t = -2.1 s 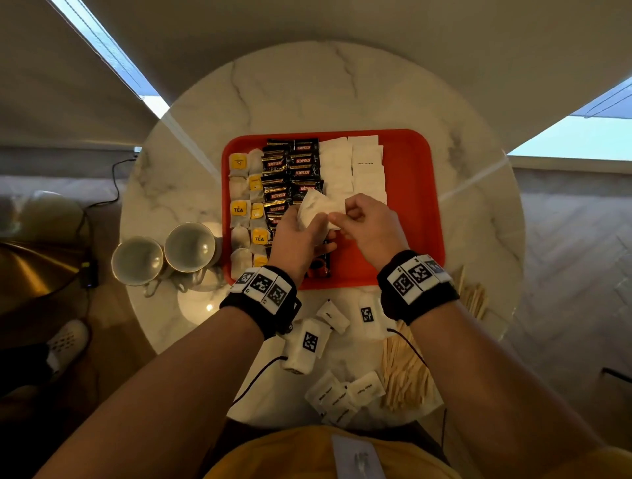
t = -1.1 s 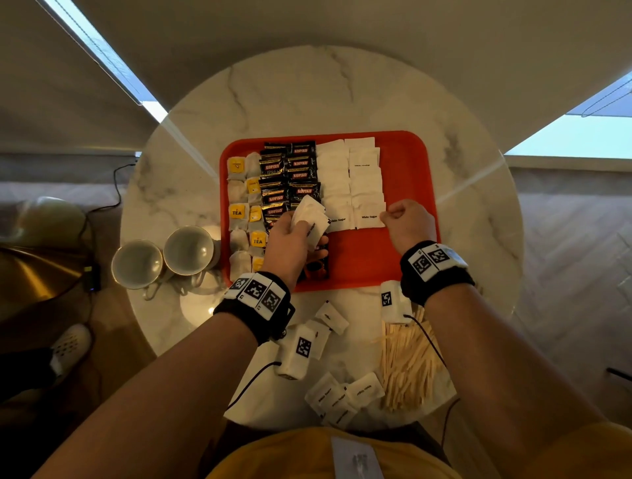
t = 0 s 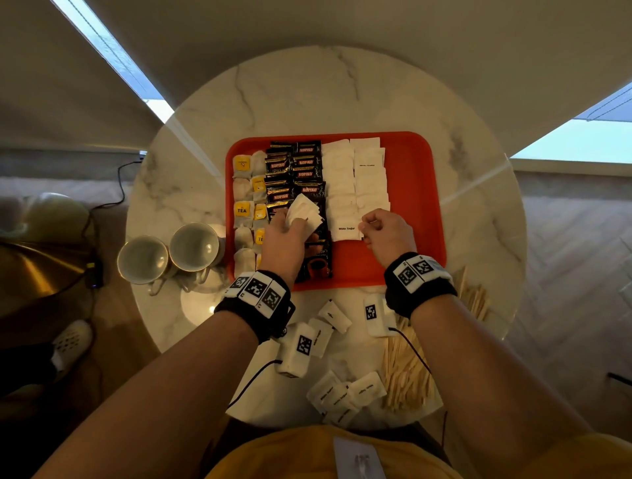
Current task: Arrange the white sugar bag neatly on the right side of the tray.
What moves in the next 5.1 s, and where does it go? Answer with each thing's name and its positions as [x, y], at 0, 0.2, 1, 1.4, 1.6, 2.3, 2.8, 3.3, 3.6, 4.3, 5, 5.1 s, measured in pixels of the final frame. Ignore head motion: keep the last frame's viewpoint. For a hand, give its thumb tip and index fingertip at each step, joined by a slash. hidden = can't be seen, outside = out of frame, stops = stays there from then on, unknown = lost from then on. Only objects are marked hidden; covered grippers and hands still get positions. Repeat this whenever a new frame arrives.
stack of white sugar packets: [304, 213] [310, 214] [312, 220] [317, 222] [326, 226] [343, 249] [343, 249] [343, 249] [343, 249] [343, 249] hidden hidden
white sugar packet: [335, 316] [335, 316] [335, 316] [335, 316] [335, 316] [335, 316] [335, 316] [327, 316] [338, 305] [340, 270] [381, 245] [379, 246]
white sugar packet: [321, 337] [321, 337] [321, 337] [321, 337] [321, 337] [321, 337] [320, 341] [315, 341] [310, 315] [328, 288] [343, 249] [349, 251]
left hand: [300, 221]/[303, 211] [308, 224]/[312, 213] [314, 215]/[309, 215] [304, 213]/[310, 220] [311, 215]/[318, 225] [316, 268]/[319, 278] [321, 343]/[318, 313] [309, 336]/[309, 318] [312, 319]/[306, 298] [330, 261]/[330, 278] [336, 237]/[340, 234] [344, 239]/[349, 236]
right hand: [360, 223]/[360, 224] [356, 222]/[359, 224] [396, 215]/[392, 213] [390, 219]/[389, 222] [387, 220]/[389, 227] [356, 238]/[358, 236] [338, 308]/[345, 306] [330, 330]/[336, 319] [337, 320]/[348, 321] [334, 273]/[340, 257] [389, 235]/[391, 233] [387, 236]/[389, 234]

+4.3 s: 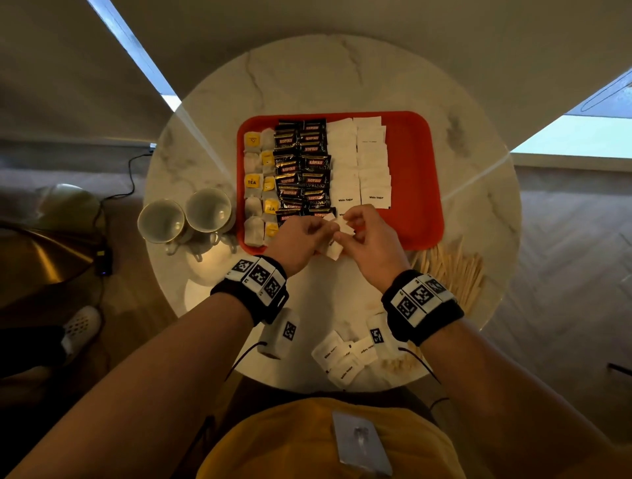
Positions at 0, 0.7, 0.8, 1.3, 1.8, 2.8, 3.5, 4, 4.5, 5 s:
white sugar packet: [345, 227] [382, 210] [380, 213] [376, 215] [376, 215] [376, 215] [376, 215] [376, 215] hidden hidden
white sugar packet: [333, 244] [346, 213] [353, 216] [352, 224] stops
white sugar packet: [365, 350] [365, 350] [365, 350] [365, 350] [365, 350] [365, 350] [362, 304] [360, 271] [379, 225] [382, 221]
few white sugar packets: [337, 359] [337, 359] [337, 359] [337, 359] [337, 359] [337, 359] [340, 356] [330, 309] [331, 284] [336, 234]
left hand: [335, 220]/[335, 238] [340, 203]/[344, 201] [348, 205]/[352, 204] [355, 209]/[353, 193] [360, 210]/[356, 180] [351, 283]/[342, 277] [342, 343]/[344, 317] [327, 315]/[323, 282] [335, 288]/[330, 277] [342, 240]/[344, 231]
right hand: [338, 232]/[344, 218] [390, 203]/[392, 202] [388, 206]/[390, 204] [382, 196]/[390, 176] [364, 194]/[364, 167] [371, 244]/[376, 239] [354, 330]/[353, 316] [363, 266]/[361, 259] [394, 216]/[383, 213] [384, 215]/[389, 213]

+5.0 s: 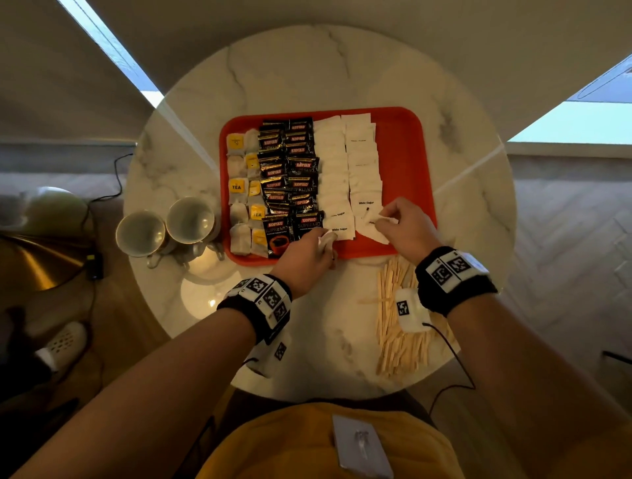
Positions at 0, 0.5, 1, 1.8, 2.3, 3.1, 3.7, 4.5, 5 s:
white sugar packet: [373, 225] [355, 223] [371, 226] [367, 224] hidden hidden hidden hidden hidden
few white sugar packets: [326, 240] [331, 223] [324, 230] [305, 219] [316, 228] [346, 241] stops
left hand: [332, 247]/[334, 237] [337, 230]/[342, 220] [337, 234]/[325, 224] [308, 223]/[308, 227] [320, 230]/[312, 227] [345, 233]/[352, 226] [342, 243]/[344, 225] [353, 219]/[344, 194] [356, 187]/[347, 163]
right hand: [375, 219]/[381, 218] [356, 217]/[354, 215] [379, 224]/[383, 221] [366, 229]/[367, 226] [354, 223]/[362, 229] [380, 230]/[386, 223] [371, 236]/[384, 221] [367, 193]/[377, 170] [360, 171]/[356, 150]

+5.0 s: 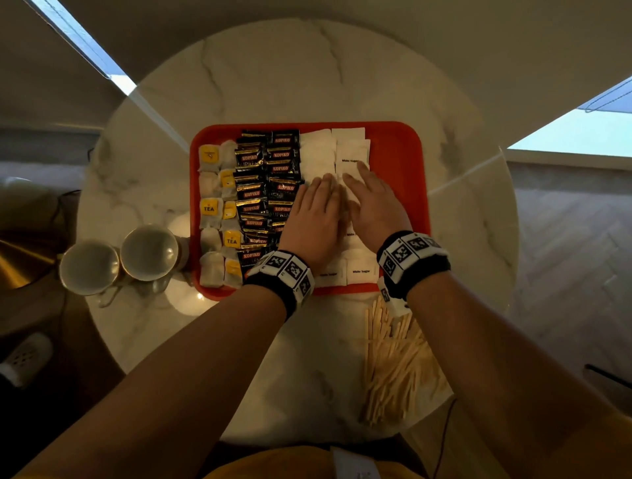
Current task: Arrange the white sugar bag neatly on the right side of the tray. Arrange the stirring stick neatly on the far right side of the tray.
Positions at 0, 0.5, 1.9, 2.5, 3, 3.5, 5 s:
bundle of wooden stirring sticks: [398, 360] [398, 360] [398, 360] [398, 360] [398, 360] [398, 360] [386, 328]
left hand: [345, 214]/[336, 185] [347, 194]/[332, 164] [331, 273]/[336, 244] [329, 274]/[332, 246] [264, 252]/[248, 233] [259, 226]/[239, 223] [380, 335]/[352, 317]
right hand: [349, 195]/[346, 170] [368, 163]/[370, 140] [372, 255]/[375, 241] [370, 258]/[375, 243] [337, 251]/[351, 234] [290, 229]/[305, 226] [412, 298]/[428, 310]

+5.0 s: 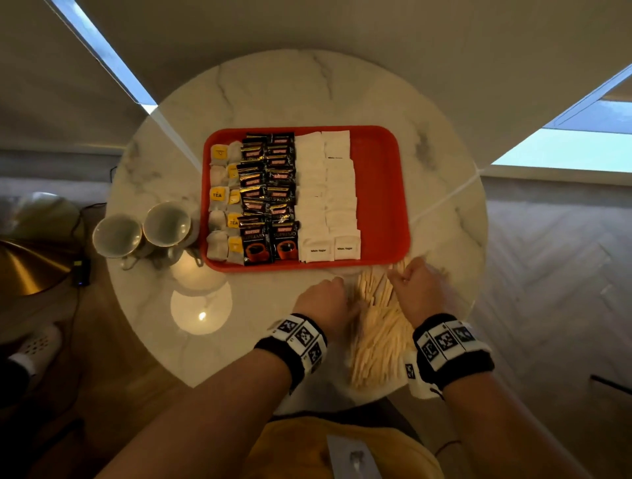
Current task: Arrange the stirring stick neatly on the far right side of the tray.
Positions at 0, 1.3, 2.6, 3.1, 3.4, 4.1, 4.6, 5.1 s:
bundle of wooden stirring sticks: [377, 316] [333, 295] [320, 262] [340, 254] [347, 248] [307, 200] [293, 183] [284, 184]
left hand: [364, 300]/[340, 289] [315, 322]/[304, 302] [296, 288]/[307, 278] [331, 270]/[333, 260] [347, 263]/[341, 249] [315, 220]/[314, 200] [311, 171]/[305, 177] [303, 168]/[298, 175]
right hand: [391, 268]/[406, 279] [351, 298]/[359, 298] [348, 227]/[339, 245] [358, 213]/[368, 202] [371, 207]/[361, 204] [294, 262]/[304, 240] [293, 309]/[301, 297] [285, 276]/[301, 284]

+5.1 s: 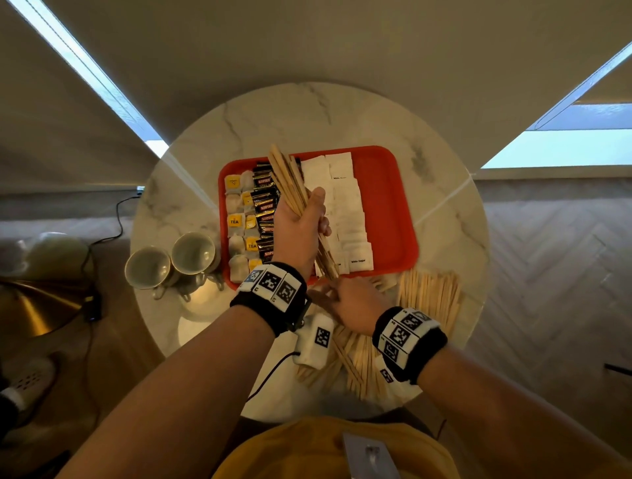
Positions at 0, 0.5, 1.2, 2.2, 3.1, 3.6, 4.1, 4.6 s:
bundle of wooden stirring sticks: [300, 207] [291, 217] [296, 230] [318, 201] [327, 262] [335, 259] [339, 266] [337, 241]
left hand: [320, 192]/[316, 199] [308, 200]/[311, 214] [317, 216]/[315, 231] [341, 220]/[333, 235] [338, 277]/[335, 271] [345, 273]/[340, 273] [357, 277]/[347, 281] [353, 255]/[342, 264]
right hand: [309, 291]/[323, 298] [343, 254]/[341, 264] [330, 277]/[324, 282] [319, 287]/[319, 286] [331, 192]/[327, 186] [325, 194]/[321, 208] [331, 225]/[324, 234] [337, 202]/[348, 193]

